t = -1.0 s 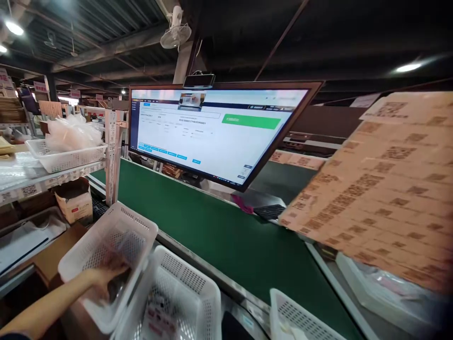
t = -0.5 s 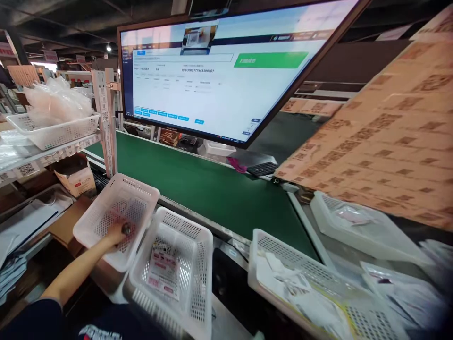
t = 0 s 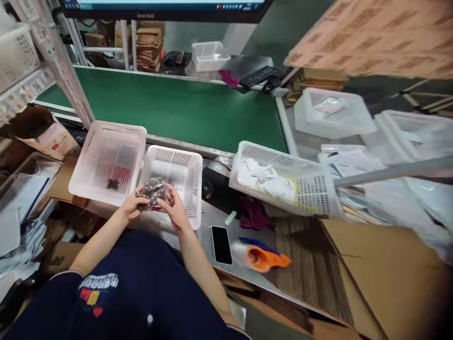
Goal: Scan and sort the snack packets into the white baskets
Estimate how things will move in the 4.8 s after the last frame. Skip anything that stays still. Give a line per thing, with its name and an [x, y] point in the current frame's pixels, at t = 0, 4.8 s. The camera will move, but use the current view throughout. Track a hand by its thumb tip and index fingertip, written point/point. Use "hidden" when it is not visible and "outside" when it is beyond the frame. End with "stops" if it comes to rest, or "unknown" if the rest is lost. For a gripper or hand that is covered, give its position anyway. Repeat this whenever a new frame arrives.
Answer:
bunch of dark snack packets: [154, 193] [171, 186]
white mailer bag: [25, 195] [13, 199]
left hand: [152, 202]/[153, 186] [40, 171]/[37, 172]
right hand: [158, 198]/[163, 185] [124, 248]/[127, 241]

